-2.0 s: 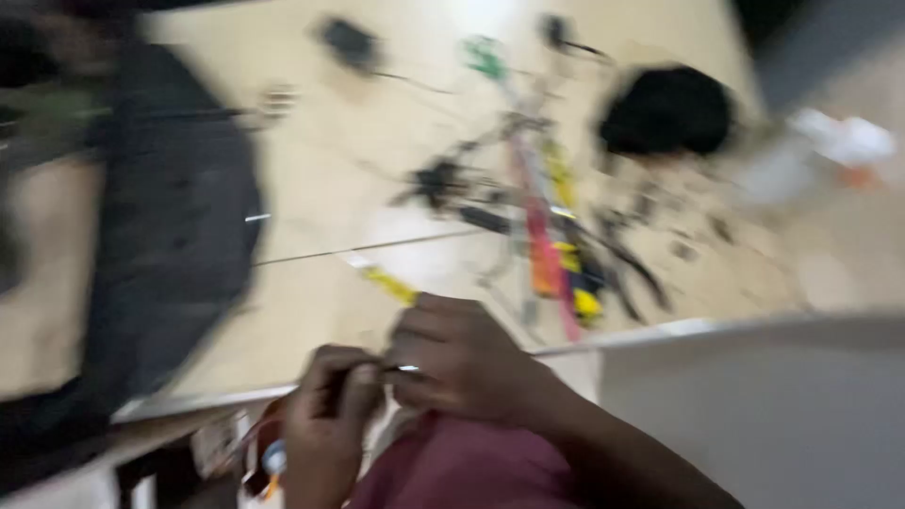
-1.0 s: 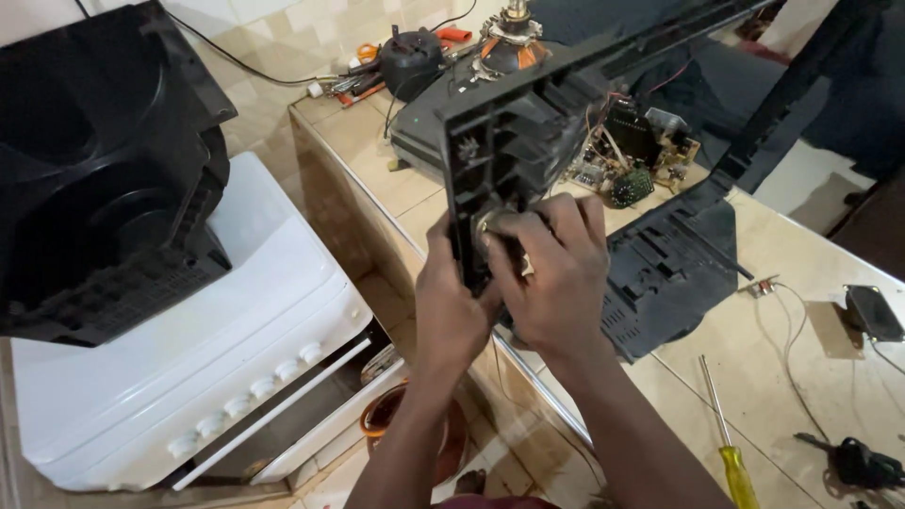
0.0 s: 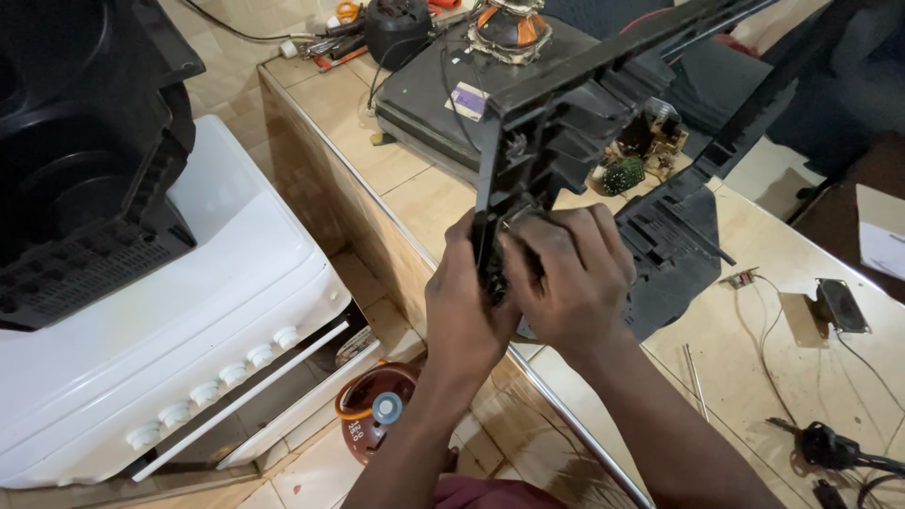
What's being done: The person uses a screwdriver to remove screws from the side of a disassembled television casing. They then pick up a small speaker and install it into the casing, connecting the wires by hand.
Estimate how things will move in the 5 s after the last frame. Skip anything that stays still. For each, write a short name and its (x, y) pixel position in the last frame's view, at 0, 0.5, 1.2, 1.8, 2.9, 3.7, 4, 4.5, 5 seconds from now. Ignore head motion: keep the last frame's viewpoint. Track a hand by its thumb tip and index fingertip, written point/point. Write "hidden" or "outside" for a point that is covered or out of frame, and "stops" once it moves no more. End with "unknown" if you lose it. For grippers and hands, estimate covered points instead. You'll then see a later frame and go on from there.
black plastic TV front casing: (566, 156) (566, 153) (566, 161) (489, 186) (527, 189) (527, 184) (530, 181) (531, 185) (533, 190)
long yellow-handled screwdriver: (699, 389) (699, 389) (699, 389) (695, 422) (643, 365) (650, 365) (653, 378) (655, 372) (651, 379)
left hand: (527, 271)/(486, 211) (537, 272)/(487, 206) (525, 256)/(502, 224) (503, 248)/(471, 245) (496, 266)/(441, 254) (501, 276)/(444, 262) (506, 278)/(471, 270) (505, 277)/(447, 268) (500, 277)/(448, 261)
right hand: (496, 226)/(517, 227) (502, 230)/(519, 220) (589, 241)/(582, 237) (679, 443)/(701, 418) (674, 417)/(673, 383) (674, 410)/(701, 384) (679, 433)/(721, 434) (692, 431)/(739, 419) (694, 439)/(719, 417)

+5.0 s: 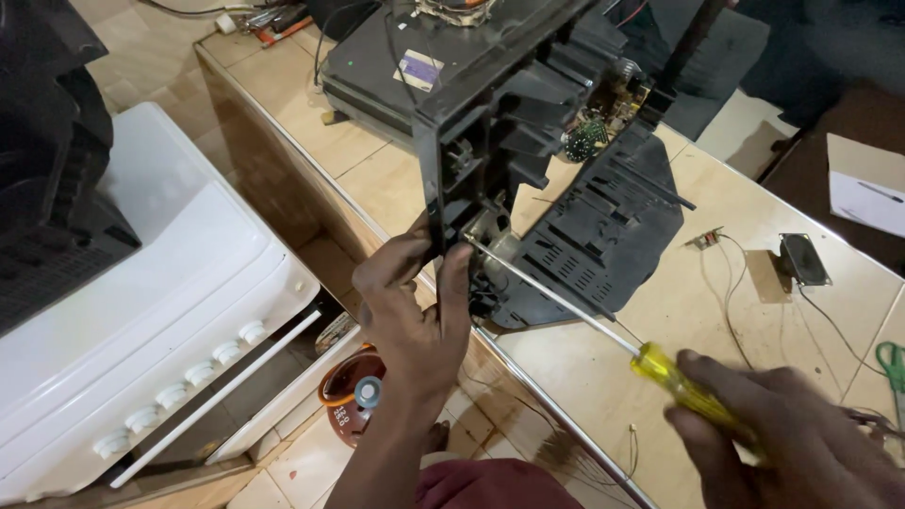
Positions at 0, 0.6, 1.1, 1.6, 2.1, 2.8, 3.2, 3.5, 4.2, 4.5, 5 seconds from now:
black plastic TV front casing: (506, 163) (505, 156) (503, 167) (526, 172) (520, 166) (525, 170) (526, 163) (519, 162) (514, 147) (520, 160) (520, 165)
long yellow-handled screwdriver: (625, 346) (614, 358) (626, 365) (638, 343) (619, 342) (609, 356) (613, 333) (600, 354) (571, 338) (619, 336) (600, 341)
left hand: (466, 256)/(410, 243) (467, 260)/(407, 246) (462, 262)/(422, 227) (480, 259)/(439, 219) (475, 262)/(437, 224) (478, 257)/(441, 222) (479, 263)/(450, 224) (477, 253)/(450, 218) (468, 241)/(438, 210) (477, 250)/(448, 217) (471, 251)/(460, 208)
right hand: (672, 402)/(695, 379) (646, 431)/(704, 377) (677, 422)/(741, 402) (685, 384)/(708, 360) (659, 392)/(663, 360) (632, 406)/(638, 357) (678, 392)/(629, 354) (613, 418)/(630, 359) (617, 343)/(563, 333) (663, 383)/(674, 357) (657, 399)/(636, 368)

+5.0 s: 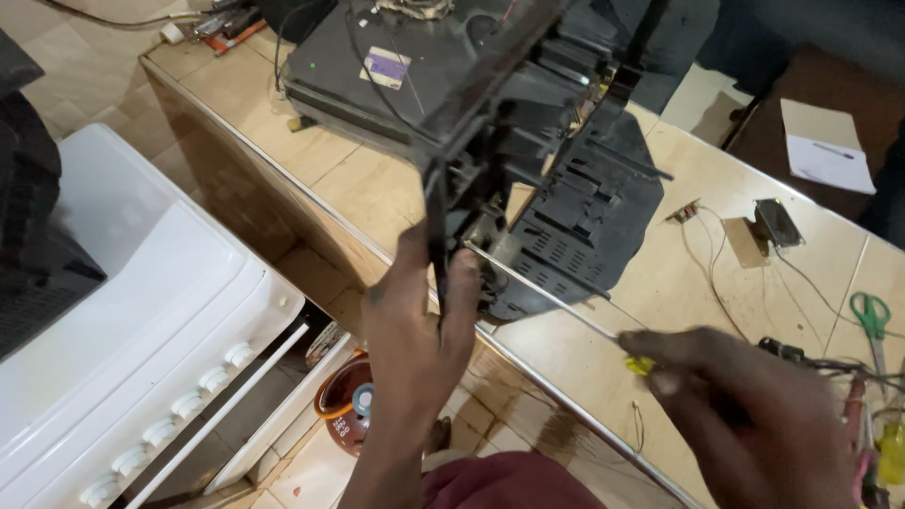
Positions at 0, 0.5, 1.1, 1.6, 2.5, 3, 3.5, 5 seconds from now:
black plastic TV front casing: (509, 158) (506, 161) (519, 158) (516, 155) (507, 158) (498, 154) (494, 148) (600, 256)
long yellow-handled screwdriver: (601, 334) (619, 336) (614, 339) (632, 318) (609, 332) (588, 339) (591, 321) outside
left hand: (464, 253)/(448, 208) (479, 268)/(453, 213) (536, 260)/(474, 232) (540, 263)/(470, 226) (544, 266)/(471, 232) (547, 254)/(480, 228) (549, 251)/(470, 220) unknown
right hand: (663, 388)/(639, 357) (664, 376)/(672, 354) (662, 367)/(635, 346) (691, 360)/(667, 337) (677, 389)/(658, 357) (635, 379)/(606, 351) (663, 384)/(613, 320) outside

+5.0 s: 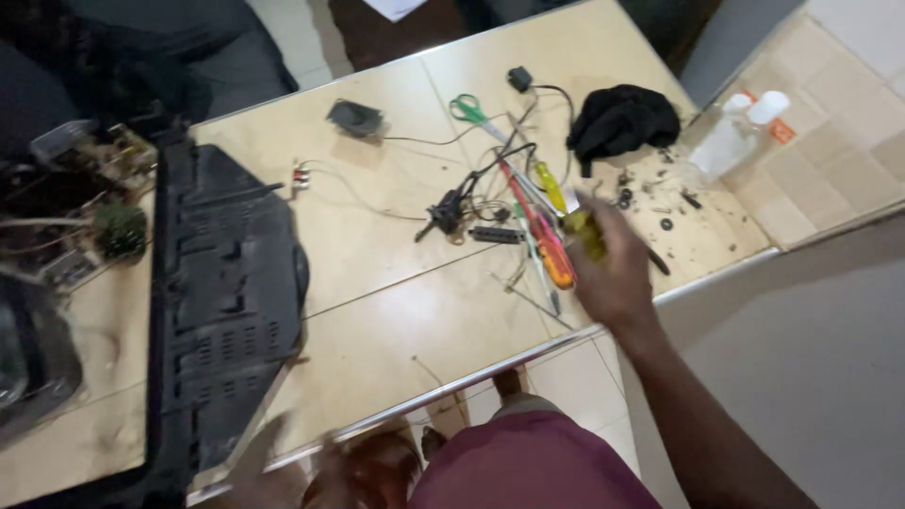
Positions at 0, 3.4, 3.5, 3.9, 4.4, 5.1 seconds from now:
long yellow-handled screwdriver: (580, 226) (602, 225) stops
bundled black power cord: (452, 211) (452, 211) (452, 211) (454, 216) (456, 223) (450, 232)

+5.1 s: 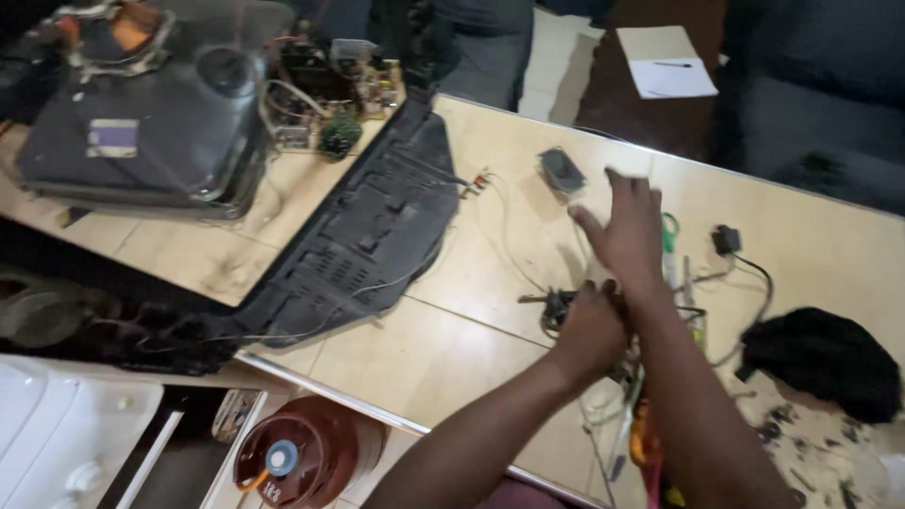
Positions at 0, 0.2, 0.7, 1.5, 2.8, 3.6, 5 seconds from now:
bundled black power cord: (563, 311) (558, 309) (566, 316) (591, 320) (609, 326) (609, 326) (555, 317)
left hand: (620, 322)/(620, 323) (624, 314)/(619, 313) (646, 321)/(635, 315) (563, 350)/(571, 300) (571, 325)/(569, 300) (536, 324)/(551, 311) (4, 306)/outside
right hand: (574, 210)/(610, 175) (542, 188)/(579, 145) (594, 271)/(632, 230) (734, 431)/(764, 416) (636, 282)/(647, 278) (602, 409)/(608, 387) (518, 309)/(531, 267)

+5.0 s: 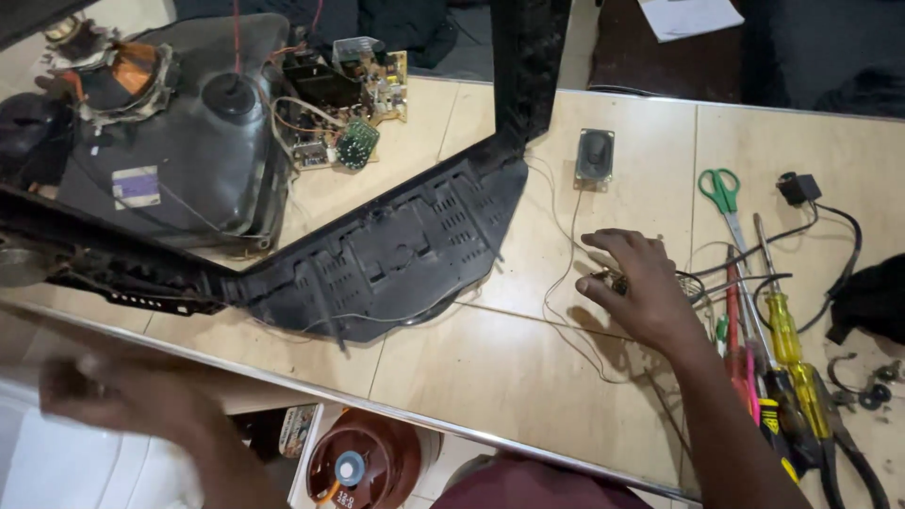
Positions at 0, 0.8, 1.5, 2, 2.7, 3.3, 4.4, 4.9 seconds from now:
black plastic TV front casing: (375, 247) (375, 247) (401, 250) (369, 284) (364, 279) (358, 270) (392, 261) (392, 261)
small rectangular speaker with wire: (594, 157) (594, 157) (594, 157) (594, 157) (594, 157) (594, 157) (653, 218) (524, 221)
bundled black power cord: (622, 286) (614, 284) (663, 276) (663, 284) (671, 285) stops
small AV jack board with wires: (533, 162) (533, 162) (533, 162) (533, 162) (552, 277) (519, 282) stops
left hand: (108, 348)/(85, 345) (301, 227)/(309, 218) (427, 208)/(408, 209) (400, 252)/(384, 253) (397, 249)/(382, 249) (409, 240)/(389, 241) (445, 270)/(409, 218) (540, 252)/(504, 204)
right hand: (580, 285)/(585, 242) (572, 290)/(574, 245) (576, 326)/(577, 291) (595, 325)/(603, 313) (566, 275)/(566, 272) (600, 152)/(641, 108) (691, 227)/(651, 163) (566, 227)/(528, 178)

